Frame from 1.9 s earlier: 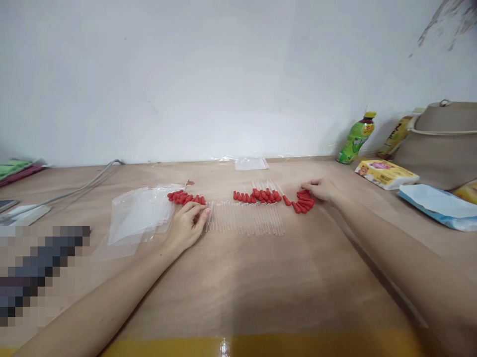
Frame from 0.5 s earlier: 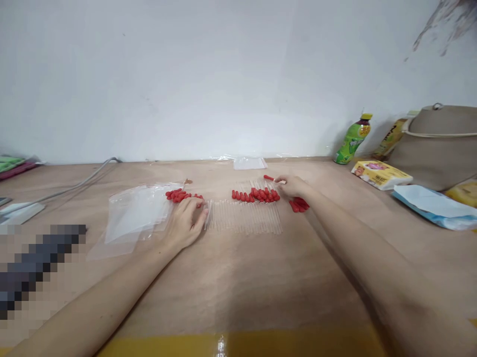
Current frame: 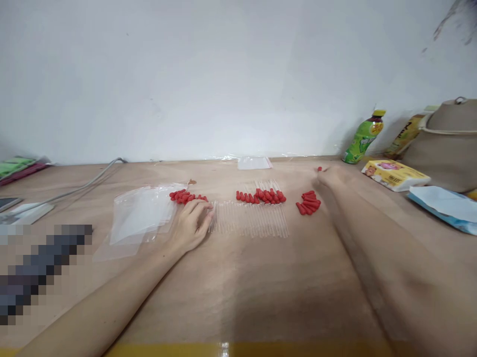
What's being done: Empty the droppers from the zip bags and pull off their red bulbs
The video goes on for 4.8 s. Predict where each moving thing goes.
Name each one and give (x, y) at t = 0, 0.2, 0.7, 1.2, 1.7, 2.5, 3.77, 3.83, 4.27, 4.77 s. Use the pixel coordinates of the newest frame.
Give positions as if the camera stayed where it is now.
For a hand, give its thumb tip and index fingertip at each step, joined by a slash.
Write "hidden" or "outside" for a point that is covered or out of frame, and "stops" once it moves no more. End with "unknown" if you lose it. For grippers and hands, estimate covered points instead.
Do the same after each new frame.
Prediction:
red rubber dropper bulb: (320, 169) (318, 166) (315, 158) (237, 227) (239, 238) (239, 243) (175, 184) (174, 186) (198, 187) hidden
clear dropper tube: (298, 177) (304, 175) (319, 169) (245, 228) (245, 238) (247, 243) (287, 212) (288, 212) hidden hidden
left hand: (210, 214)/(213, 209) (211, 213)/(214, 209) (212, 213)/(214, 206) (236, 232)/(240, 223) (241, 239)/(234, 240) (235, 241)/(230, 245) (177, 186)/(173, 184) (180, 187)/(174, 186) (181, 183)/(176, 186) unknown
right hand: (317, 173)/(320, 177) (328, 181)/(332, 184) (316, 175)/(316, 175) (253, 228)/(250, 228) (251, 238)/(250, 240) (264, 239)/(259, 240) (289, 212)/(287, 217) (288, 211)/(285, 215) (288, 210)/(283, 211) (287, 211)/(283, 212)

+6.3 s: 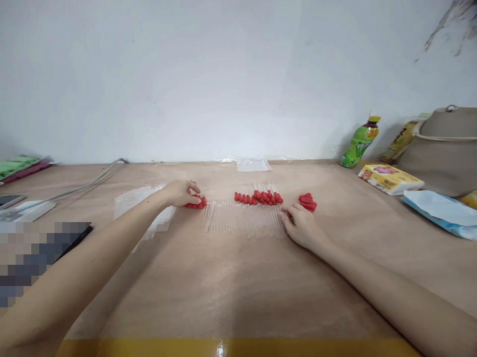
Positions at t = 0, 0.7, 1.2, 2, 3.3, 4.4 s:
red rubber dropper bulb: (241, 197) (239, 198) (226, 194) (239, 241) (242, 249) (175, 186)
clear dropper tube: hidden hidden (237, 190) (251, 241) (250, 249) (287, 214)
left hand: (200, 200)/(198, 194) (241, 199)/(232, 201) (224, 197)/(221, 199) (241, 247)/(243, 236) (244, 251)/(248, 250) (176, 186)/(170, 183)
right hand: (282, 213)/(280, 213) (286, 209)/(284, 217) (284, 211)/(283, 201) (257, 242)/(251, 237) (261, 253)/(252, 248) (289, 216)/(285, 213)

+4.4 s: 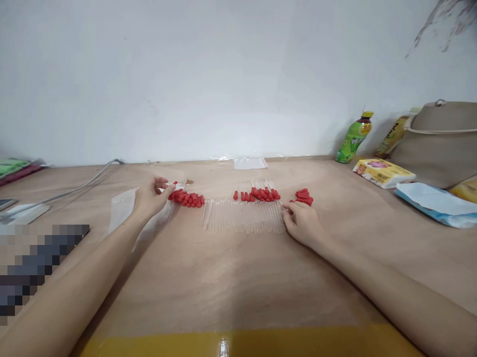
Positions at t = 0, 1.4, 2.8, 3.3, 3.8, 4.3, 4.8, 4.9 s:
red rubber dropper bulb: (236, 195) hidden (242, 238) (243, 242) (241, 244) (235, 233) stops
clear dropper tube: hidden hidden (249, 238) (250, 242) (252, 244) (288, 200) (285, 204) (285, 205)
left hand: (173, 185)/(167, 182) (239, 194)/(231, 197) (245, 242)/(249, 237) (243, 244)/(247, 242) (240, 246)/(244, 242) (231, 238)/(240, 228) stops
right hand: (286, 211)/(282, 209) (292, 205)/(285, 202) (255, 243)/(248, 236) (258, 246)/(249, 241) (267, 245)/(258, 241) (294, 207)/(292, 203) (291, 211)/(287, 206) (291, 211)/(287, 206)

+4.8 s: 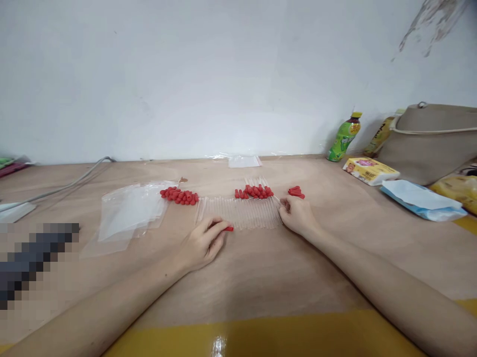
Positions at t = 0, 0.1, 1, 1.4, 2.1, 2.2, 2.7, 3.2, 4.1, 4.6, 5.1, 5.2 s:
red rubber dropper bulb: (229, 229) (229, 228) (165, 185) (163, 187) hidden hidden hidden hidden hidden hidden hidden hidden
red rubber dropper bulb: (236, 193) (236, 193) (236, 193) (236, 193) (236, 193) (237, 194) (234, 190) (236, 227) (236, 241) (215, 222) (193, 196) (187, 189)
clear dropper tube: hidden hidden hidden hidden hidden hidden hidden (244, 211) (245, 242) (270, 211) (281, 200) (281, 202)
left hand: (222, 234)/(233, 225) (222, 235)/(232, 225) (168, 185)/(161, 187) (165, 180)/(162, 184) (233, 190)/(226, 192) (234, 192)/(227, 192) (235, 190)/(230, 194) (238, 220)/(233, 232) (238, 245)/(241, 241) (214, 223)/(219, 222) (193, 200)/(197, 195) (188, 194)/(190, 187)
right hand: (284, 208)/(280, 204) (284, 208)/(280, 203) (270, 216)/(267, 212) (270, 215)/(268, 212) (270, 216)/(268, 213) (270, 215)/(268, 214) (270, 215)/(268, 213) (258, 216)/(250, 201) (249, 242)/(251, 239) (273, 213)/(271, 212) (290, 206)/(287, 202) (288, 207)/(285, 203)

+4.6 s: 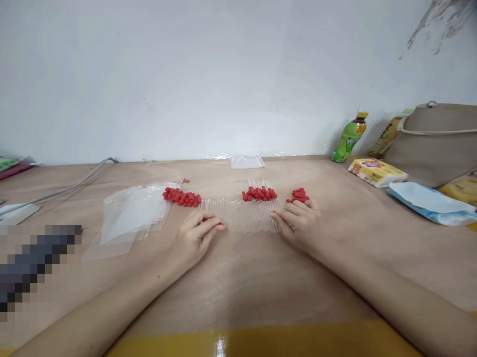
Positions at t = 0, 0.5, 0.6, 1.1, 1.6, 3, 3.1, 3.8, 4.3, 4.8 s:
red rubber dropper bulb: (221, 227) (197, 199) (191, 192) (173, 182) (166, 190) hidden hidden hidden hidden hidden
clear dropper tube: (274, 213) (285, 202) (285, 204) (284, 212) hidden hidden hidden hidden hidden hidden
red rubber dropper bulb: (244, 195) (244, 195) (244, 195) (244, 195) (244, 195) hidden hidden (242, 236) (246, 241) (245, 242)
clear dropper tube: hidden hidden hidden hidden hidden (243, 183) (240, 176) (252, 235) (252, 242) (252, 242)
left hand: (218, 226)/(222, 224) (197, 202)/(200, 196) (192, 196)/(193, 188) (176, 181)/(171, 181) (174, 185)/(167, 186) (244, 187)/(239, 193) (240, 183)/(237, 192) (241, 240)/(244, 234) (246, 242)/(249, 238) (244, 243)/(248, 241)
right hand: (277, 215)/(276, 215) (294, 208)/(291, 204) (293, 209)/(289, 205) (286, 209)/(284, 212) (285, 210)/(283, 210) (293, 202)/(289, 201) (293, 201)/(290, 198) (258, 239)/(254, 230) (254, 245)/(250, 236) (258, 247)/(250, 241)

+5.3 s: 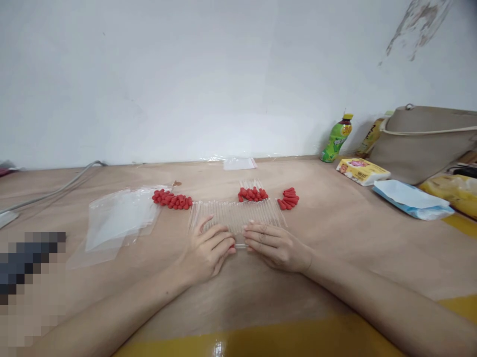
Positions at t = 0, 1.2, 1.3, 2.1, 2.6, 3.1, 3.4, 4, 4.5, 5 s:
red rubber dropper bulb: (233, 246) (224, 231) (224, 231) (211, 216) (153, 180) (167, 187) (167, 196) hidden hidden hidden
clear dropper tube: (241, 246) (276, 207) (276, 207) (276, 212) hidden hidden hidden hidden hidden hidden
clear dropper with red bulb: hidden hidden hidden (241, 198) (241, 198) (241, 198) (241, 198) (241, 198) (240, 190) (238, 184)
left hand: (232, 246)/(237, 246) (211, 238)/(226, 225) (211, 238)/(227, 226) (206, 224)/(213, 214) (151, 183)/(145, 179) (169, 189)/(167, 188) (178, 194)/(176, 195) (218, 195)/(214, 196) (249, 190)/(239, 198) (234, 192)/(230, 198)
right hand: (253, 250)/(243, 246) (280, 211)/(274, 209) (279, 211)/(273, 209) (279, 211)/(274, 211) (276, 209)/(274, 206) (277, 209)/(275, 206) (277, 209)/(274, 207) (276, 209)/(274, 207) (276, 210)/(274, 207) (277, 209)/(274, 201)

